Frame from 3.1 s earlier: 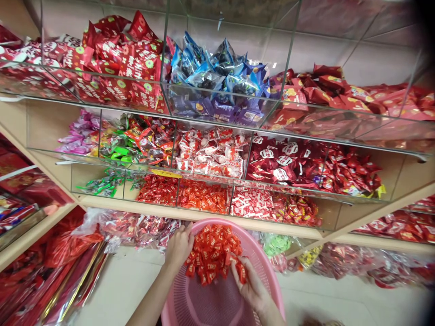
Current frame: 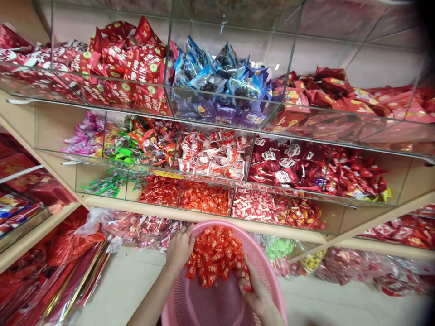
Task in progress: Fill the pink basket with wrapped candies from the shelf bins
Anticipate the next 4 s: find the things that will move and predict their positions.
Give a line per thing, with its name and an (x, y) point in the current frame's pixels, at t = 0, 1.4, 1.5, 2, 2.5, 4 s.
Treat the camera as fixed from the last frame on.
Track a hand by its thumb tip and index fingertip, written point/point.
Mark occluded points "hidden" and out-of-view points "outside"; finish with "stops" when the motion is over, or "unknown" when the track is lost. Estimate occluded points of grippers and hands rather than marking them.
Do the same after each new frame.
pink plastic basket: (224, 288) (223, 288) (223, 287) (223, 284) (223, 280) (217, 275)

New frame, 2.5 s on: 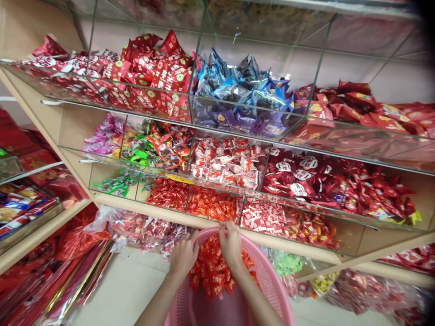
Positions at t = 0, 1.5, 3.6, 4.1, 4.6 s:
pink plastic basket: (229, 293) (222, 286) (223, 291) (229, 294) (228, 295)
right hand: (222, 226)/(218, 223) (212, 218)/(222, 203) unknown

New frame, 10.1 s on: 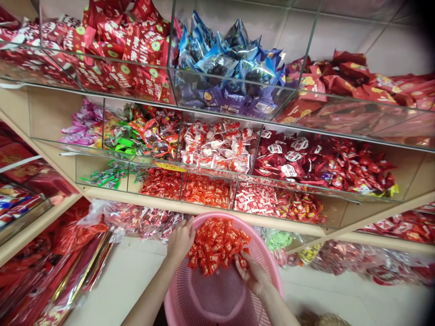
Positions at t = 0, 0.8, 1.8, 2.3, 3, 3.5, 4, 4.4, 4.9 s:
pink plastic basket: (224, 283) (223, 281) (219, 272) (220, 268) (221, 266) (220, 274) (221, 279) stops
handful of red-orange wrapped candies: hidden hidden hidden hidden hidden hidden (218, 193) (218, 194) (217, 204)
right hand: (239, 251)/(243, 251) (249, 241)/(253, 230) (196, 201)/(207, 184) (196, 205)/(206, 186) (209, 187)/(215, 183) (216, 182)/(220, 179) (220, 180)/(219, 184) (222, 184)/(220, 185) (218, 190)/(217, 195)

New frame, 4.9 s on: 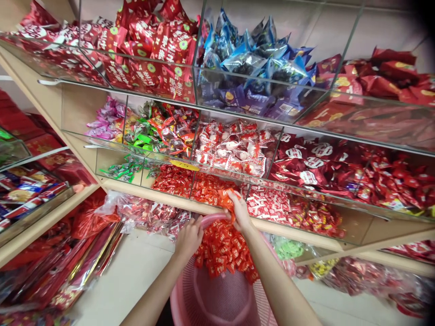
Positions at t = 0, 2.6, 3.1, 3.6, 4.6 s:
handful of red-orange wrapped candies: (228, 206) hidden hidden (267, 274) (257, 273)

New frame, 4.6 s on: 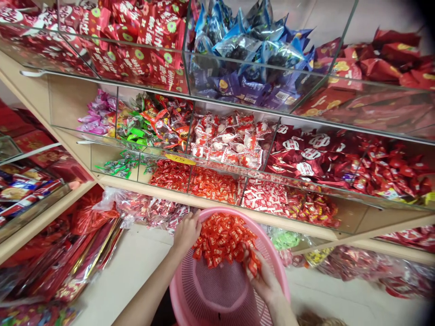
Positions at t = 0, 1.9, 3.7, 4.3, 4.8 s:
handful of red-orange wrapped candies: (254, 263) (246, 257) hidden (252, 258) hidden

